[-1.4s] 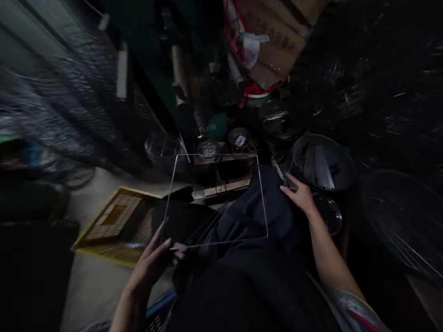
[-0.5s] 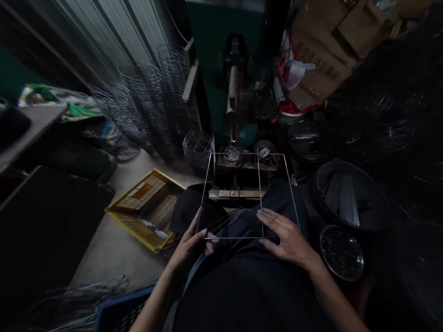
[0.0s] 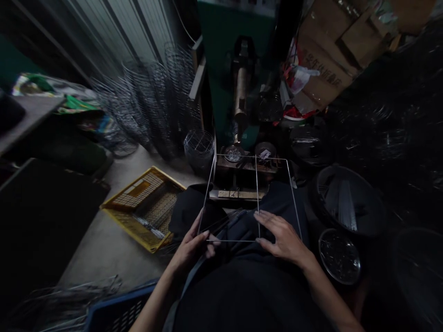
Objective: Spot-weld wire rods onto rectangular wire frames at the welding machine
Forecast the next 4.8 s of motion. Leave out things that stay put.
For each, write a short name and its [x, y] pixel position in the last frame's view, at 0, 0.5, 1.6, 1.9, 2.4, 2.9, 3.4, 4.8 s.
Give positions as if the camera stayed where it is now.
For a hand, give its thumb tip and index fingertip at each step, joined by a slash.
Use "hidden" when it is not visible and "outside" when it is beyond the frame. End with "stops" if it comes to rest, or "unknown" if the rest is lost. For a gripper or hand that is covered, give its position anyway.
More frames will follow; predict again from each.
rectangular wire frame: [251, 196] [252, 199] [246, 190] [243, 189] [242, 186] [242, 185] [236, 142] [230, 117]
straight wire rod: [258, 196] [250, 197] [248, 190] [245, 189] [243, 186] [243, 184] [237, 142] [231, 117]
left hand: [210, 232]/[200, 213] [211, 233]/[203, 214] [208, 234]/[198, 212] [205, 235]/[196, 213] [202, 232]/[195, 210] [203, 231]/[196, 209] [205, 173]/[199, 159] [204, 143]/[197, 132]
right hand: [260, 239]/[254, 215] [259, 239]/[253, 213] [253, 238]/[245, 213] [253, 237]/[243, 213] [253, 234]/[242, 210] [252, 231]/[243, 208] [245, 174]/[244, 157] [263, 130]/[267, 125]

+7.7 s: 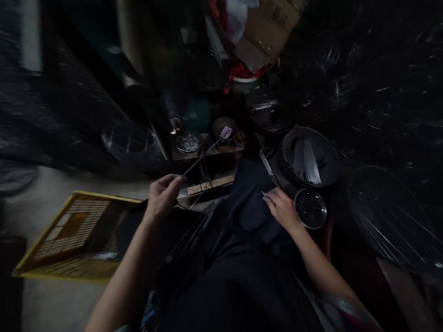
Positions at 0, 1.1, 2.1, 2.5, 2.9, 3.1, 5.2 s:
rectangular wire frame: [204, 171] [180, 162] [165, 142] [163, 145] [165, 146] [171, 136] hidden
small metal piece: [264, 194] [186, 159] [172, 144] [170, 139] [170, 137] [174, 134] hidden
left hand: [185, 178]/[187, 181] [160, 188]/[167, 186] [149, 176]/[156, 173] [149, 172]/[155, 168] [149, 171]/[156, 169] [153, 165]/[159, 164] [122, 251]/[122, 256]
right hand: [267, 199]/[263, 197] [186, 155]/[193, 163] [171, 141]/[181, 149] [170, 137]/[180, 145] [168, 136]/[178, 144] [172, 133]/[182, 140] [203, 207]/[202, 206]

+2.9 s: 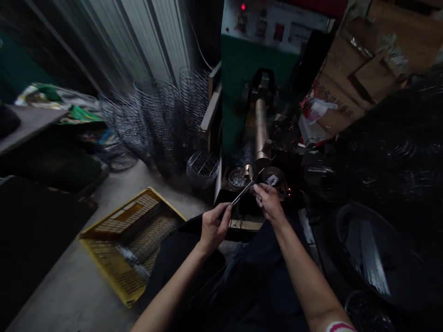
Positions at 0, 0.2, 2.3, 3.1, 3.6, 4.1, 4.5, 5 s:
rectangular wire frame: [248, 191] [255, 185] hidden hidden hidden hidden hidden hidden
rectangular wire frame: hidden hidden hidden hidden hidden [260, 233] [314, 218] [267, 294]
straight wire rod: hidden hidden hidden hidden hidden hidden [386, 258] [363, 264]
left hand: [230, 207]/[234, 206] [234, 203]/[237, 203] [172, 270]/[167, 275] [206, 223]/[199, 231] [249, 221]/[247, 221] [247, 215]/[244, 215] [223, 279]/[226, 253] outside/[195, 305]
right hand: [254, 185]/[255, 191] [257, 183]/[258, 188] [253, 259]/[249, 256] [356, 257]/[364, 263] [356, 255]/[357, 259] unknown

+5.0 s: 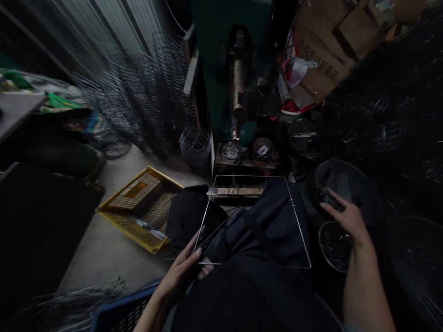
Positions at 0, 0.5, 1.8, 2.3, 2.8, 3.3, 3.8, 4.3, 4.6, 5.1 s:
rectangular wire frame: [252, 219] [238, 203] [242, 196] [243, 193] [245, 190] [245, 184] [242, 182] [232, 117] [229, 114] [227, 113]
straight wire rod: [324, 192] [311, 177] [243, 198] [243, 193] [246, 190] [245, 184] [245, 181] [231, 118] [228, 114] [226, 113]
left hand: [200, 251]/[199, 231] [196, 246]/[189, 227] [206, 235]/[196, 218] [208, 236]/[197, 217] [209, 233]/[197, 214] [208, 228]/[197, 210] [210, 222]/[198, 203] [205, 144]/[195, 133] [203, 138]/[193, 128] [203, 139]/[193, 130]
right hand: [323, 203]/[328, 190] [314, 216]/[312, 192] [255, 231]/[248, 206] [249, 240]/[242, 212] [254, 238]/[245, 211] [256, 231]/[246, 205] [252, 222]/[244, 200] [244, 147]/[243, 132] [243, 142]/[243, 128] [242, 139]/[243, 128]

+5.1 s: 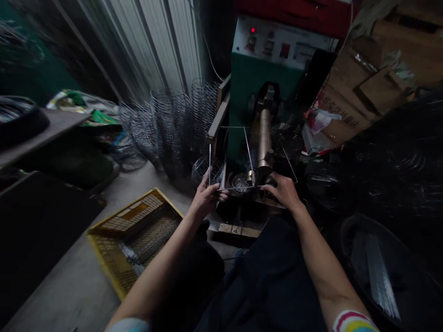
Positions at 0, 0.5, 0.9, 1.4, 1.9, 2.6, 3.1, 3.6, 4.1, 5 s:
rectangular wire frame: [250, 158] [249, 164] [256, 245] [259, 239] [262, 231] [256, 232] [260, 216] [250, 206] [248, 198] [247, 196]
straight wire rod: [249, 158] [248, 164] [256, 245] [267, 246] [281, 247] hidden hidden hidden hidden hidden
small metal piece: hidden hidden hidden hidden hidden [291, 243] [269, 218] [254, 206] [253, 197] [253, 191]
left hand: [221, 185]/[211, 169] [218, 201]/[207, 181] [195, 223]/[207, 211] unknown
right hand: [261, 187]/[264, 174] [291, 182]/[288, 180] [317, 288]/[310, 279] [387, 314]/[379, 313] outside [297, 243]/[294, 249] [271, 216]/[270, 224] [256, 205]/[256, 212] [255, 197]/[254, 203] [255, 191]/[256, 197]

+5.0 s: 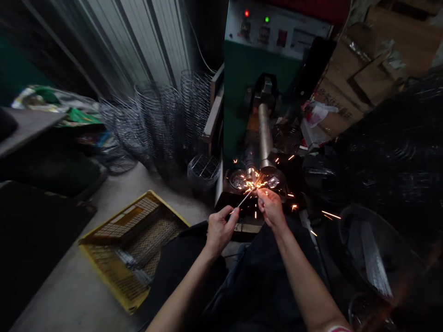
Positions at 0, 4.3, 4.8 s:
left hand: [237, 209]/[233, 222] [210, 231]/[207, 232] [264, 248]/[267, 250]

